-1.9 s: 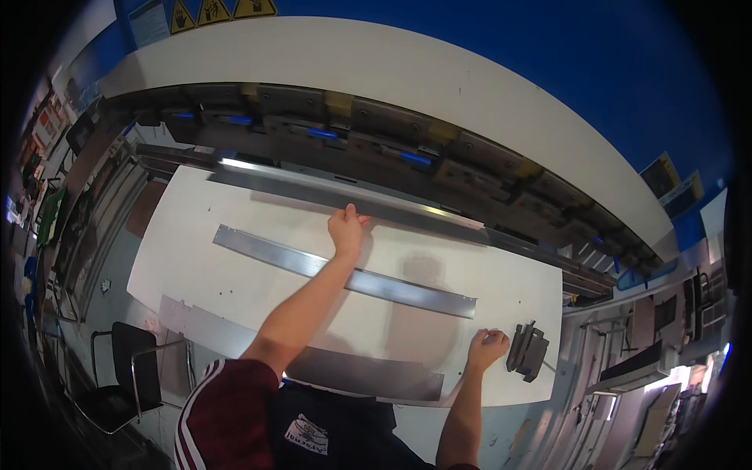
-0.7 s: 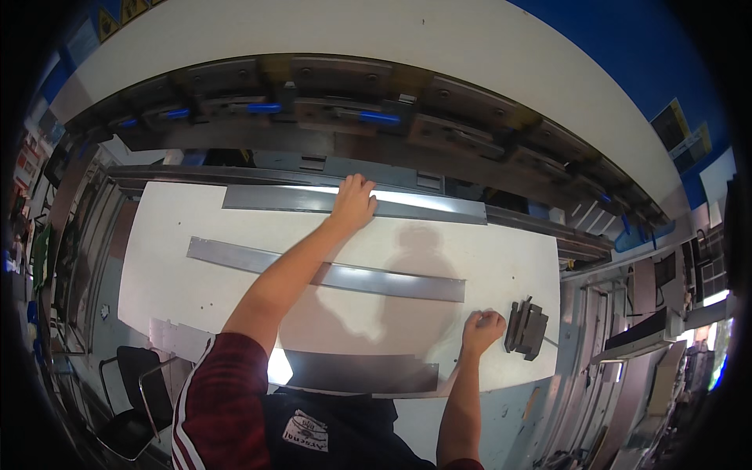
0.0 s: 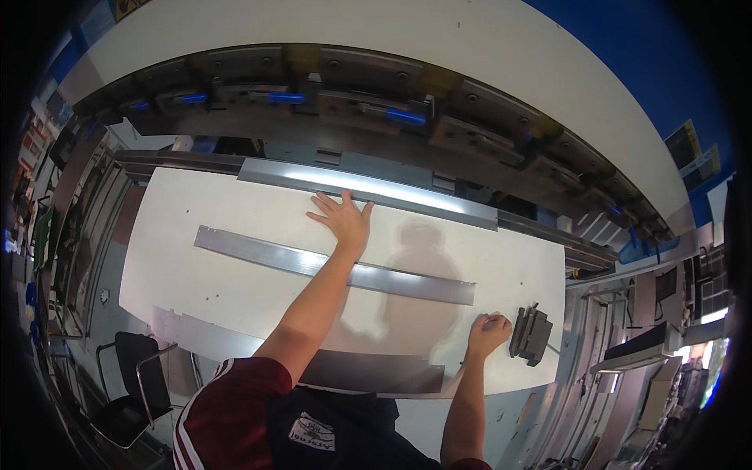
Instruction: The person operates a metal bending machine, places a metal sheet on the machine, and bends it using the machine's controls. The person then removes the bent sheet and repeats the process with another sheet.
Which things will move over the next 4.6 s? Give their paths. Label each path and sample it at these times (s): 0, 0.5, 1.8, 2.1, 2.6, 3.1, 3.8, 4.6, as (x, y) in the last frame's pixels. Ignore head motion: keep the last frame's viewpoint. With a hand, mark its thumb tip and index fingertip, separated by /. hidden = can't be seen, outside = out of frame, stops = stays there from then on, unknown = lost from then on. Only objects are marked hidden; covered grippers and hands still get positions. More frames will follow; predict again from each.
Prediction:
long steel sheet strip: (369, 189) (373, 182) (373, 187) (372, 187) (370, 182) (369, 175) (367, 176) (320, 272)
left hand: (370, 204)/(349, 196) (373, 200)/(350, 189) (372, 199)/(337, 187) (373, 199)/(337, 187) (372, 193)/(336, 181) (362, 182)/(353, 166) (351, 179)/(352, 167) (291, 281)/(287, 272)

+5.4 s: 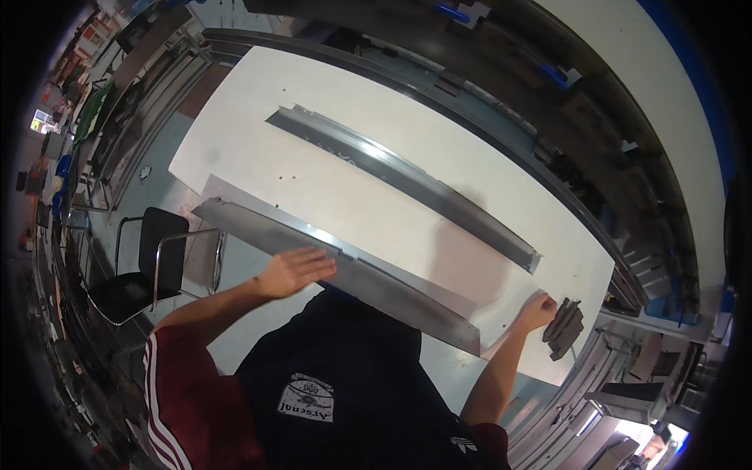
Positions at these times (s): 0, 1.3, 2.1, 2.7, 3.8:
long notched steel sheet strip: (333, 270) (476, 135) (471, 138) (474, 132) (486, 137)
left hand: (316, 273)/(334, 267) (475, 175)/(472, 146) (396, 93)/(377, 78) (429, 121)/(423, 107) (470, 169)/(469, 140)

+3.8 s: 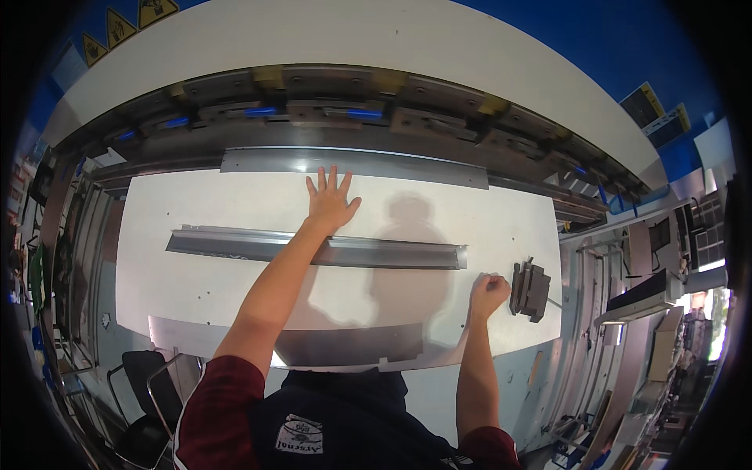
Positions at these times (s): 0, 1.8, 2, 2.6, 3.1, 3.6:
long notched steel sheet strip: (356, 164) (344, 161) (345, 157) (347, 150) (344, 164) (242, 36)
left hand: (359, 199)/(347, 172) (353, 170)/(342, 158) (341, 153)/(336, 161) (336, 146)/(339, 151) (326, 164)/(332, 168) (223, 15)/outside

